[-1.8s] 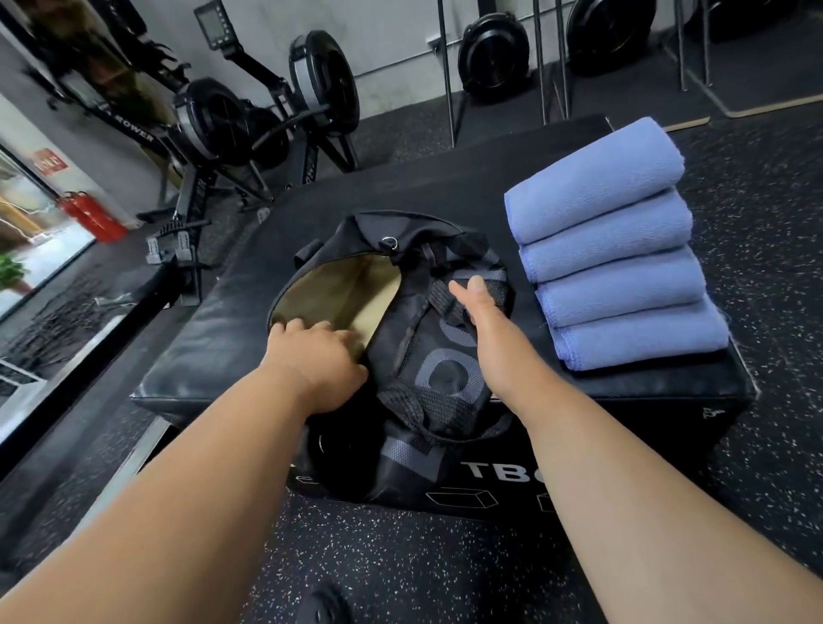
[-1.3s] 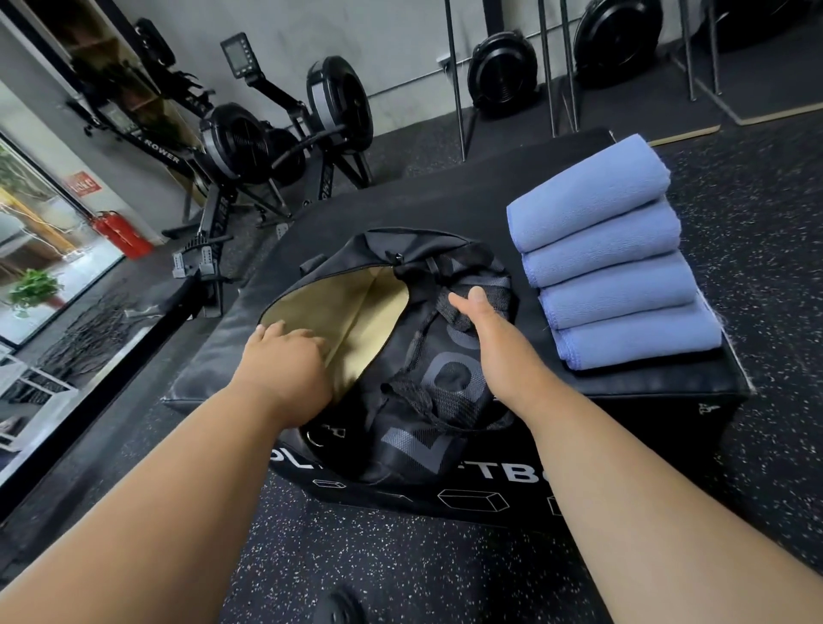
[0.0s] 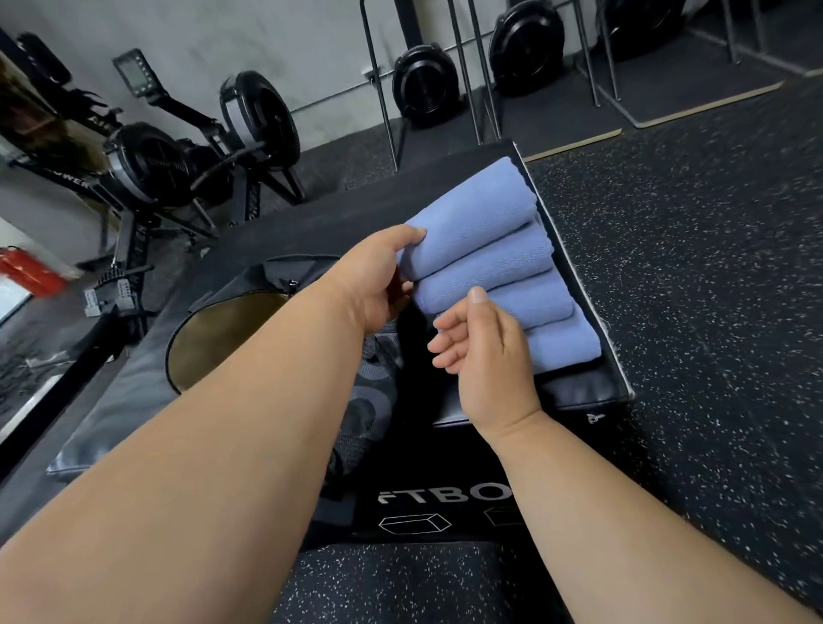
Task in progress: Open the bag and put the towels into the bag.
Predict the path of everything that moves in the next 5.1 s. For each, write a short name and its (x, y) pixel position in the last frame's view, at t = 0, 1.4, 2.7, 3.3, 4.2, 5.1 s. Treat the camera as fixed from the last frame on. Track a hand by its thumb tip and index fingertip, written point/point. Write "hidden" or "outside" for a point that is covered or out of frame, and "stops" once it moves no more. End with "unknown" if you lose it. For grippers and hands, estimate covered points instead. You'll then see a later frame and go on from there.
black duffel bag: (283, 354) (283, 354) (286, 403) (268, 402) (264, 391) (264, 391)
folded blue towel: (468, 216) (252, 393) (271, 394) (271, 348) (273, 336) (273, 336)
left hand: (426, 236)/(424, 250) (223, 373)/(237, 356) (216, 431)/(204, 384) (192, 423)/(175, 368) (249, 430)/(243, 386) (346, 448)/(349, 409)
right hand: (478, 291)/(441, 330) (279, 401)/(290, 321) (291, 401)/(284, 369) (269, 351)/(281, 325) (394, 339)/(388, 317) (478, 266)/(510, 271)

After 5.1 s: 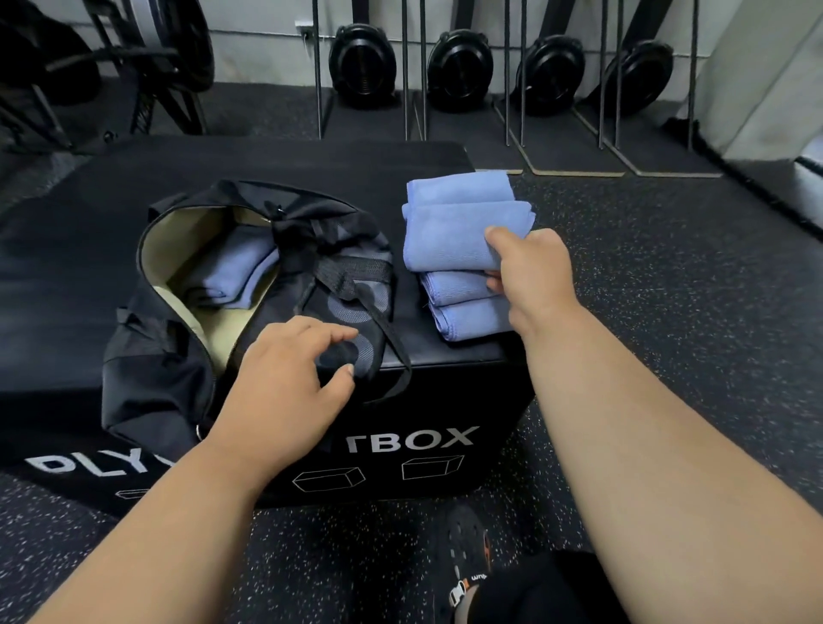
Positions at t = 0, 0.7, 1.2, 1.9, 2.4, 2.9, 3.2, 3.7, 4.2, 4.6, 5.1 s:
black duffel bag: (251, 309) (251, 309) (251, 309) (242, 319) (246, 321) (230, 315) (231, 319) (216, 325) (231, 328) stops
folded blue towel: (467, 235) (323, 339) (309, 342) (308, 374) (303, 333) (190, 322) (192, 340) (158, 314) (179, 345) (203, 346) (203, 346)
left hand: (348, 371)/(355, 336) (268, 332)/(266, 311) (231, 336)/(216, 306) (221, 336)/(218, 310) (185, 343)/(163, 321) (101, 339)/(89, 281) (103, 350)/(95, 292) (88, 355)/(75, 290) (96, 354)/(88, 298) (112, 358)/(108, 301) (126, 351)/(127, 300)
right hand: (491, 231)/(510, 241) (347, 344)/(349, 303) (323, 357)/(317, 308) (313, 370)/(315, 326) (322, 339)/(307, 318) (162, 341)/(193, 306) (177, 373)/(173, 348) (127, 374)/(144, 345) (186, 365)/(179, 343) (232, 357)/(209, 351) (257, 316)/(297, 345)

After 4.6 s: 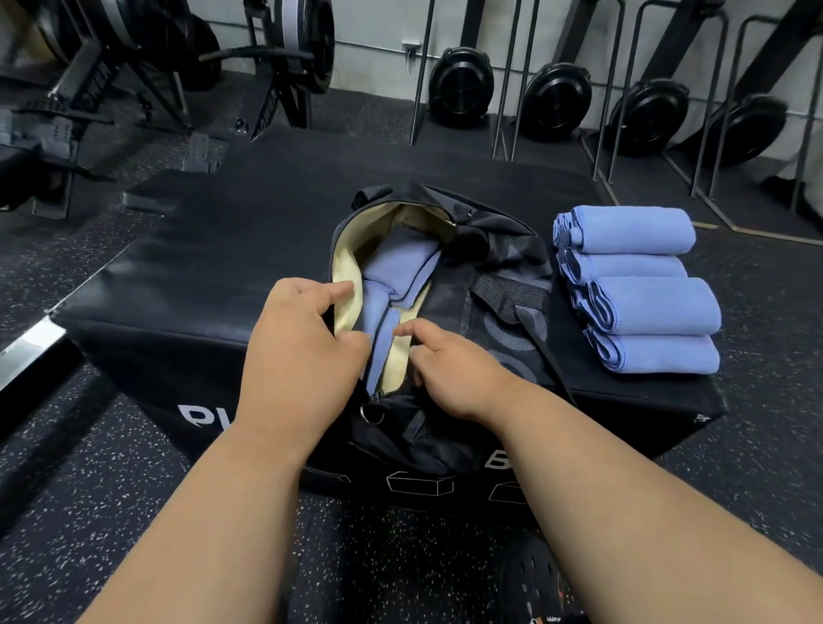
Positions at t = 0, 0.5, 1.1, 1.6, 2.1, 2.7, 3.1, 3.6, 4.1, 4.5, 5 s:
black duffel bag: (431, 322) (431, 320) (460, 325) (490, 330) (530, 329) (606, 330) (609, 339) (603, 334) stops
folded blue towel: (653, 306) (653, 306) (653, 306) (653, 306) (653, 306) (653, 306) (653, 306) (661, 300) (647, 303) (675, 291) (635, 253)
left hand: (346, 330)/(346, 277) (351, 326)/(355, 279) (398, 352)/(405, 299) (432, 336)/(432, 287) (563, 313)/(542, 296) (634, 260)/(639, 249) (632, 265)/(619, 275) (664, 320)/(664, 328) (662, 291)/(620, 287) (690, 276)/(651, 226) (688, 242)/(566, 215)
right hand: (419, 348)/(391, 338) (455, 314)/(481, 348) (538, 333)/(585, 376) (591, 320)/(607, 339) (592, 324)/(611, 351) (664, 308)/(663, 348) (718, 324)/(720, 309) (726, 325)/(715, 308) (726, 323)/(724, 332) (747, 312)/(731, 312) (725, 304)/(697, 255)

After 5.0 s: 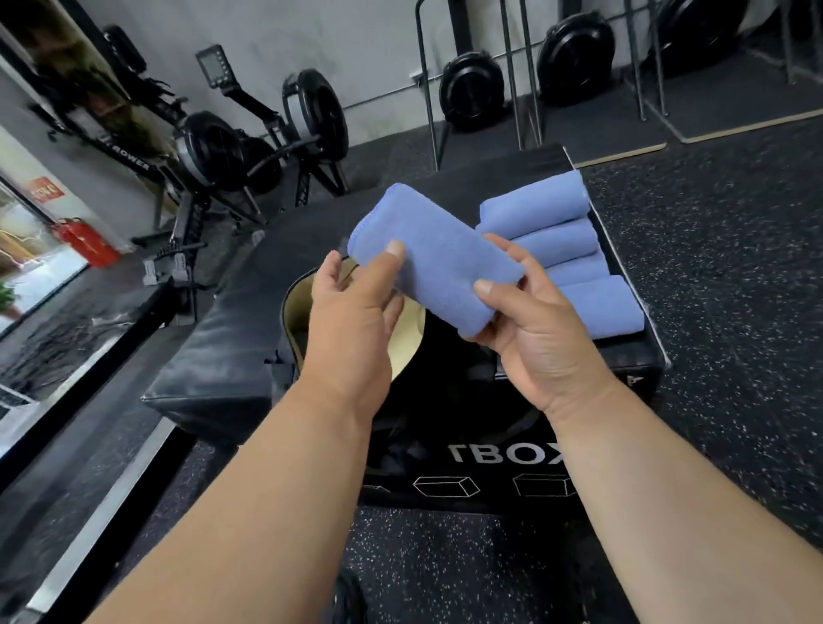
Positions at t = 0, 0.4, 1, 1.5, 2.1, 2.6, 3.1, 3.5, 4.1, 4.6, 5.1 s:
black duffel bag: (392, 367) (372, 370) (367, 350) (372, 345) (378, 342) (376, 344) (389, 350) stops
folded blue towel: (435, 257) (337, 301) (387, 335) (390, 322) (395, 306) (393, 306) (408, 301) stops
folded blue towel: (595, 309) (595, 309) (595, 309) (595, 309) (595, 309) (595, 309) (595, 309) (565, 313) (574, 310) (564, 275) (533, 281)
left hand: (406, 253)/(360, 250) (338, 305)/(336, 293) (382, 330)/(376, 335) (401, 335)/(363, 304) (391, 337)/(365, 295) (395, 344)/(369, 301) (420, 291)/(417, 256) (565, 348)/(552, 329) (566, 318)/(543, 301) (559, 298)/(552, 255) (504, 271)/(513, 257)
right hand: (483, 285)/(481, 243) (413, 311)/(410, 290) (451, 312)/(423, 293) (450, 307)/(424, 263) (452, 309)/(434, 261) (437, 312)/(419, 269) (539, 274)/(522, 259) (591, 303)/(609, 274) (600, 306)/(615, 317) (588, 302)/(617, 265) (540, 306)/(525, 250)

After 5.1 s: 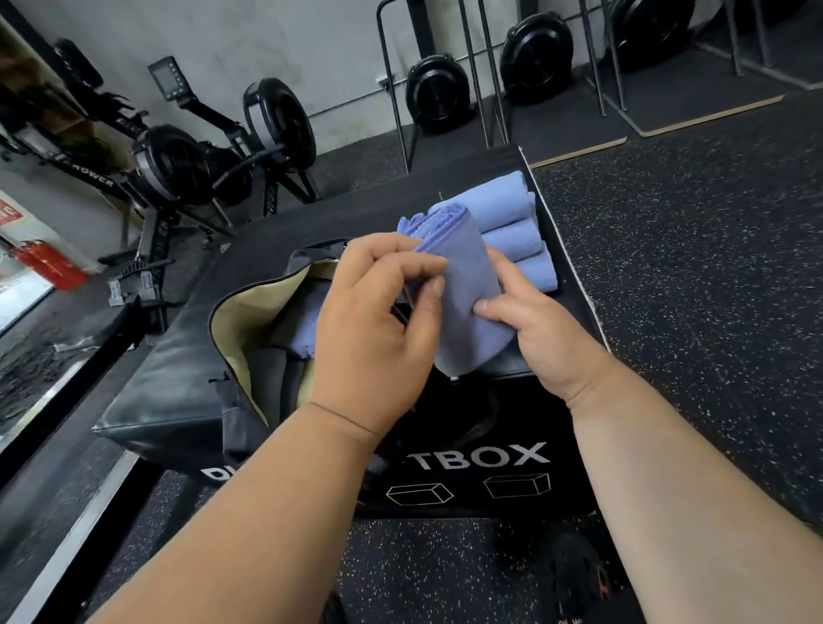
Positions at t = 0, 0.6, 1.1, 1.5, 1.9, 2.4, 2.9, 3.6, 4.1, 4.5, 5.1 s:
black duffel bag: (321, 360) (321, 360) (321, 360) (321, 360) (321, 360) (317, 379) (332, 369) (344, 366) (344, 369) (344, 370) (377, 365)
folded blue towel: (459, 289) (410, 312) (374, 313) (340, 313) (321, 332) (293, 340) (306, 363) (377, 334) (383, 329) (383, 325) (373, 324)
left hand: (425, 282)/(433, 267) (364, 280)/(349, 242) (371, 300)/(381, 288) (333, 307)/(342, 285) (317, 330)/(334, 316) (302, 350)/(315, 336) (306, 364)/(309, 365) (375, 335)/(377, 330) (384, 334)/(386, 330) (376, 344)/(378, 348) (329, 299)/(324, 312)
right hand: (473, 313)/(460, 256) (424, 321)/(403, 291) (383, 307)/(367, 281) (359, 309)/(346, 278) (343, 321)/(341, 273) (318, 327)/(301, 298) (392, 330)/(370, 337) (414, 319)/(395, 259) (408, 321)/(389, 263) (405, 321)/(388, 263) (424, 282)/(402, 256)

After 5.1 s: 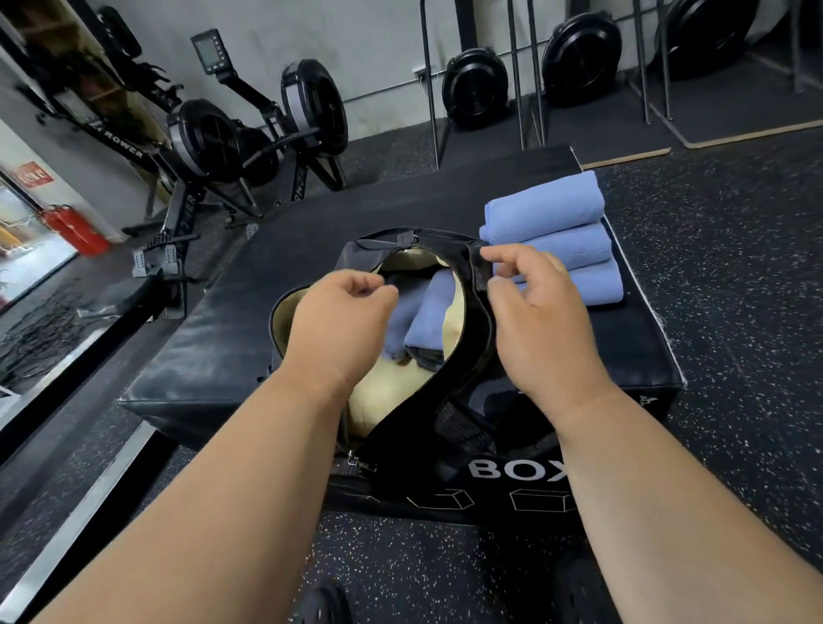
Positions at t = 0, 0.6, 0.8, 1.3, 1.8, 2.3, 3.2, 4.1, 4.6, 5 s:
folded blue towel: (544, 207) (544, 207) (547, 205) (539, 209) (544, 211) (544, 217) (533, 259) (371, 334) (357, 338) (354, 361)
left hand: (390, 292)/(382, 304) (529, 234)/(516, 206) (517, 221)/(502, 213) (514, 195)/(495, 214) (517, 215)/(510, 227) (531, 212)/(516, 225) (506, 240)/(500, 240) (334, 302)/(354, 292) (345, 333)/(352, 322) (359, 353)/(356, 321)
right hand: (501, 282)/(479, 252) (642, 271)/(622, 246) (652, 268)/(636, 244) (670, 265)/(649, 243) (657, 267)/(641, 245) (646, 270)/(633, 247) (617, 235)/(582, 240) (407, 341)/(404, 309) (409, 325)/(415, 313) (458, 325)/(437, 302)

